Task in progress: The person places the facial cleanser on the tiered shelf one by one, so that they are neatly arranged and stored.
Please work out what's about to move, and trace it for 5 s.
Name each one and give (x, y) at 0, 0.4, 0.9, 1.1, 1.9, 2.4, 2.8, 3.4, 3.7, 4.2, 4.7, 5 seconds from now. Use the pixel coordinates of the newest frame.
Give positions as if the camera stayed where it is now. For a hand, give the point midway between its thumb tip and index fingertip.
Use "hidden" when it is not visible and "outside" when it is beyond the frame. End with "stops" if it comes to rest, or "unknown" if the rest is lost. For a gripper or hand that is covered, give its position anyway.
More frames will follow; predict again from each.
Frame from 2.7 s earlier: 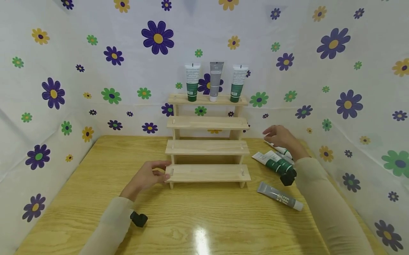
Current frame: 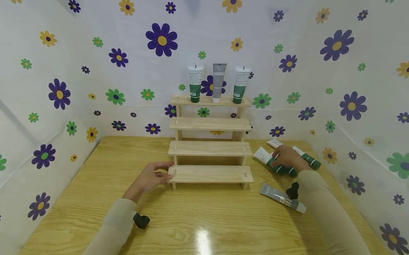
white and green cleanser tube: (269, 160) (271, 149) (271, 130) (268, 120) (238, 109) (224, 109) (217, 106) (205, 108) (202, 108) stops
right hand: (271, 160) (274, 149) (272, 131) (269, 122) (241, 112) (227, 111) (220, 109) (208, 110) (205, 110) (203, 112) (204, 112) (206, 110)

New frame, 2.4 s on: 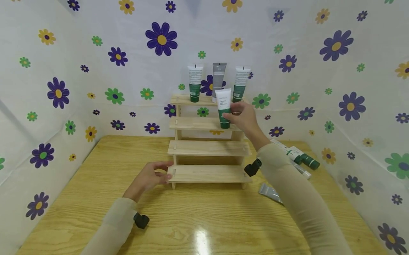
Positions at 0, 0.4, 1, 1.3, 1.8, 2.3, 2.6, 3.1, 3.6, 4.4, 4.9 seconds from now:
white and green cleanser tube: (224, 108) (217, 106) (204, 108) (202, 107) stops
right hand: (227, 111) (220, 108) (208, 110) (205, 110) (202, 111) (203, 111) (206, 110) (239, 117) (265, 145) (284, 163) (280, 165)

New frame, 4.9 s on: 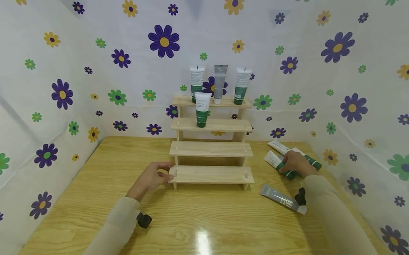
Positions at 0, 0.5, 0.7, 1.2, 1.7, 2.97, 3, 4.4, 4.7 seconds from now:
white and green cleanser tube: (280, 164) (276, 140) (272, 129) (255, 112) (238, 111) (233, 111) stops
right hand: (282, 166) (278, 143) (273, 132) (255, 115) (238, 114) (237, 114) (238, 114) (281, 145) (284, 150)

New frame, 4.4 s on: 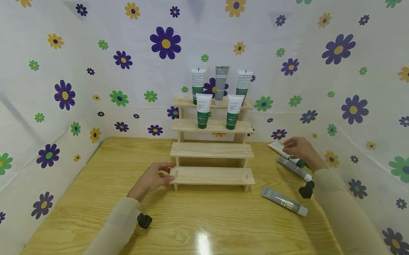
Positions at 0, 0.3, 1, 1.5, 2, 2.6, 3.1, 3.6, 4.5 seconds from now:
gray tube with white cap: (294, 169) (294, 169) (294, 169) (294, 169) (291, 171) (291, 172) (285, 166) (277, 150) (257, 133)
right hand: (282, 146) (285, 151) (291, 160) (292, 163) (289, 167) (287, 166) (284, 162) (276, 147) (256, 129)

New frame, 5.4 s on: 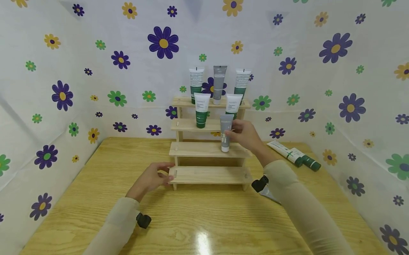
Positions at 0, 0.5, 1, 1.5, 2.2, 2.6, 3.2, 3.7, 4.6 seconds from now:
gray tube with white cap: (226, 132) (213, 132) (204, 134) stops
gray tube with white cap: (270, 195) (270, 195) (270, 195) (270, 195) (270, 195) (270, 195) (270, 195) (283, 198) (275, 177)
right hand: (226, 128) (214, 129) (206, 131) (204, 132) (237, 144) (251, 154) (267, 179) (275, 192) (267, 173)

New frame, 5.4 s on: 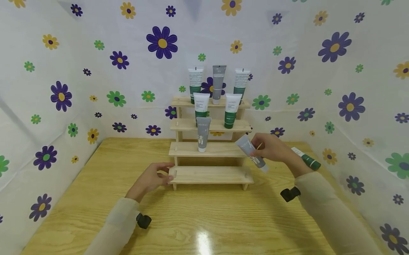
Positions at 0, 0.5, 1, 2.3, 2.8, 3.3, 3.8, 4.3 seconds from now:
gray tube with white cap: (252, 154) (242, 144) (234, 136) (231, 136) stops
right hand: (250, 150) (242, 139) (236, 133) (234, 133) (233, 133) (233, 133) (264, 137) (284, 146)

